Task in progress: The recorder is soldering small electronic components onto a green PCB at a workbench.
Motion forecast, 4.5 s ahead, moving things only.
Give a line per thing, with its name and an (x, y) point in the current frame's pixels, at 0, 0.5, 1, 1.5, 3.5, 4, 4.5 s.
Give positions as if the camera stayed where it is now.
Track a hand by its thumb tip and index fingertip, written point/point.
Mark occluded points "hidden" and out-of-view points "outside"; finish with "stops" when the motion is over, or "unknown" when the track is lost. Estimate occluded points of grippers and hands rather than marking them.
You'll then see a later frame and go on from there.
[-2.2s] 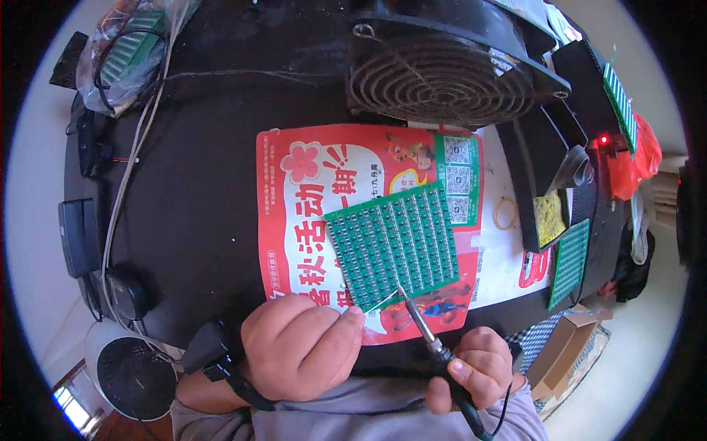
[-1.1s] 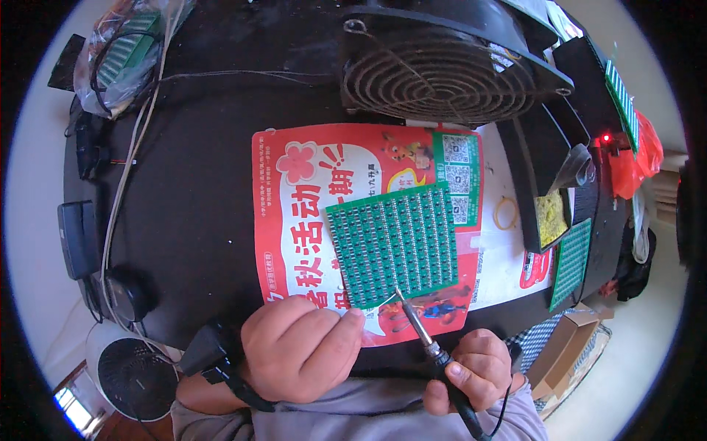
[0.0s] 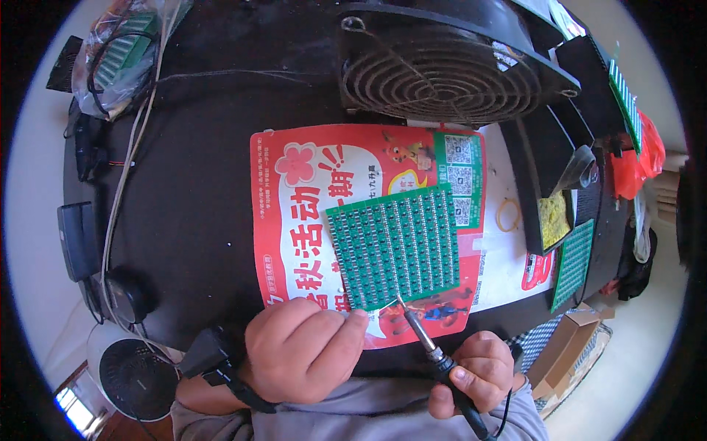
black-handled soldering iron: (442, 363) (448, 365) (448, 357) (453, 361) (482, 344) (477, 341) (477, 339)
silver solder wire: (381, 309) (387, 309) (371, 307) (351, 318) (386, 310) stops
left hand: (349, 329)/(359, 318) (353, 331)/(363, 320) (330, 324)/(339, 314) (306, 322)/(303, 313) (347, 332)/(350, 331) (350, 331)/(357, 327) (349, 330)/(350, 330)
right hand: (433, 383)/(453, 374) (438, 384)/(460, 372) (439, 378)/(464, 366) (447, 381)/(475, 362) (489, 368)/(506, 334) stops

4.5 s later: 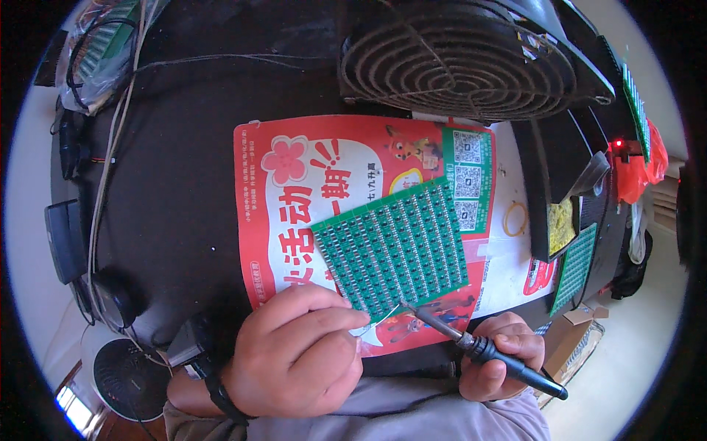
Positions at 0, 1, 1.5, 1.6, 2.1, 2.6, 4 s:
black-handled soldering iron: (479, 347) (481, 343) (479, 342) (479, 341) (480, 340) (482, 342) (508, 336)
silver solder wire: (383, 318) (383, 315) (383, 314) (382, 314) (382, 313) (382, 312) (345, 270)
left hand: (347, 339)/(348, 341) (347, 335)/(351, 338) (349, 335)/(350, 341) (349, 336)/(350, 340) (347, 334)/(351, 338) (347, 329)/(354, 334) (276, 280)/(277, 263)
right hand: (490, 378)/(505, 338) (493, 378)/(507, 333) (491, 376)/(505, 331) (490, 375)/(504, 329) (491, 373)/(504, 327) (493, 374)/(506, 331) (495, 375)/(536, 348)

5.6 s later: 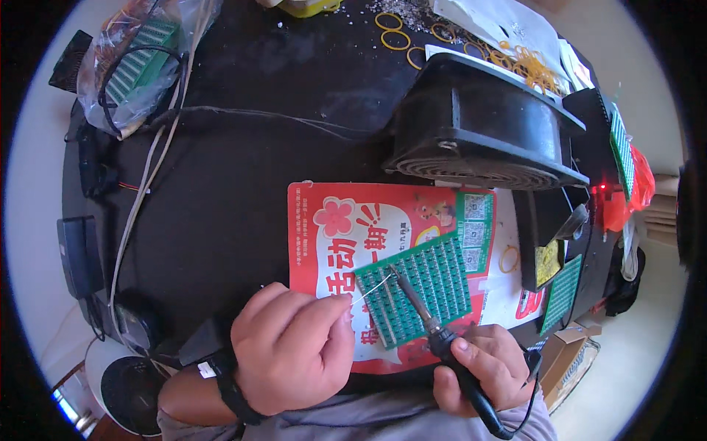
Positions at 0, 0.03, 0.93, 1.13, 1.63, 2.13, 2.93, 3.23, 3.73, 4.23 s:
silver solder wire: (369, 292) (368, 292) (377, 293) (372, 302) (370, 300) (375, 298) (380, 308) (376, 302) (382, 321) (376, 330)
left hand: (336, 308)/(343, 302) (336, 308)/(344, 302) (347, 318)/(356, 310) (344, 318)/(346, 308) (333, 319)/(335, 312) (342, 320)/(347, 314) (351, 325)/(356, 319) (350, 320)/(355, 318) (341, 336)/(342, 328) (335, 354)/(336, 348)
right hand: (441, 365)/(460, 342) (440, 365)/(460, 342) (446, 372)/(469, 347) (445, 369)/(467, 344) (445, 371)/(466, 347) (437, 378)/(460, 351) (441, 378)/(460, 358) (439, 375)/(458, 352) (443, 380)/(463, 359) (439, 374)/(460, 355)

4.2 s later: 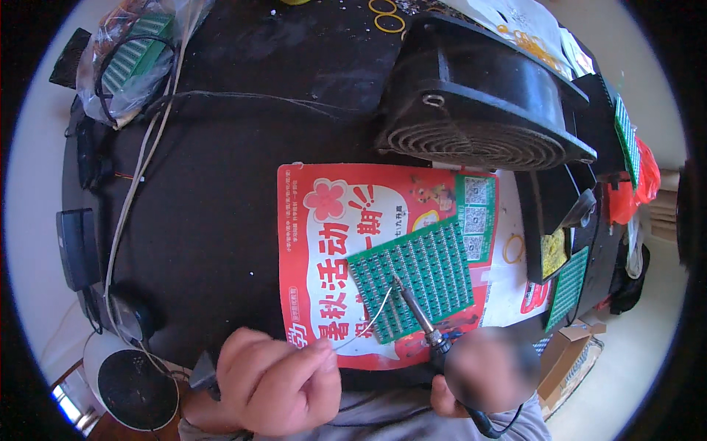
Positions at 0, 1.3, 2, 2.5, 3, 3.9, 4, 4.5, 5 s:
black-handled soldering iron: (441, 349) (443, 361) (443, 364) (443, 364) (439, 354) (444, 362) (443, 361) (445, 365) (446, 369)
silver solder wire: (368, 325) (376, 318) (381, 319) (382, 318) (368, 359) (375, 331) (374, 330) (380, 330) (382, 330)
left hand: (323, 351)/(323, 345) (337, 337)/(348, 332) (345, 341)/(353, 334) (343, 340)/(353, 331) (325, 357)/(331, 355) (344, 356)/(337, 348) (343, 353)/(339, 345) (348, 354)/(347, 343) (348, 351)/(351, 341)
right hand: (438, 373)/(460, 353) (443, 383)/(461, 369) (439, 384)/(463, 367) (438, 383)/(458, 369) (434, 375)/(458, 358) (438, 383)/(457, 367) (436, 384)/(455, 368) (439, 384)/(458, 372) (438, 389)/(457, 377)

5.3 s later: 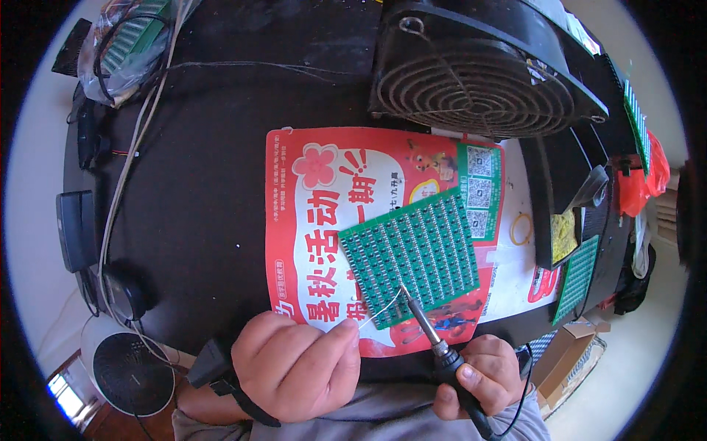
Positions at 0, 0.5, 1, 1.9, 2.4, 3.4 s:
left hand: (341, 334)/(351, 328) (343, 333)/(354, 328) (344, 333)/(355, 325) (347, 334)/(354, 329) (351, 335)/(359, 329) (360, 344)/(367, 330)

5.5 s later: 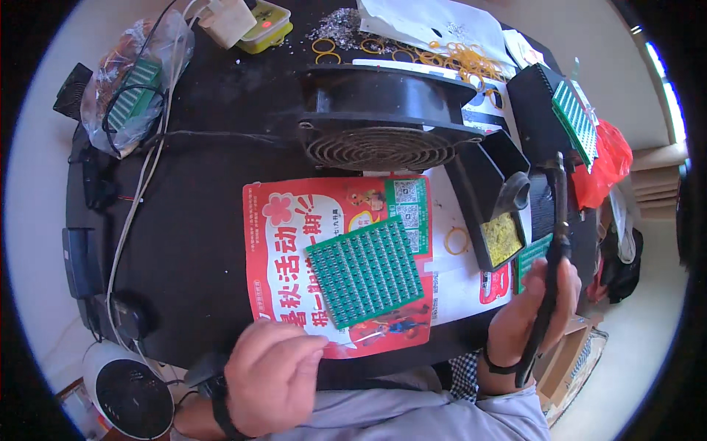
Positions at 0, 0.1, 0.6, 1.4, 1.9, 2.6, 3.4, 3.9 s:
black-handled soldering iron: (559, 248) (536, 244) (426, 363) (413, 366) (412, 366) (414, 369) stops
silver solder wire: (342, 345) (334, 366) (334, 338) (350, 334) (351, 335) (355, 329) stops
left hand: (319, 350)/(318, 345) (295, 353)/(293, 344) (315, 345)/(312, 343) (335, 351)/(328, 342) (333, 349)/(333, 345) (336, 348)/(336, 343) stops
right hand: (527, 271)/(552, 250) (525, 271)/(551, 253) (413, 387)/(440, 360) (404, 382)/(425, 370) (402, 381)/(421, 372) (408, 386)/(428, 375) stops

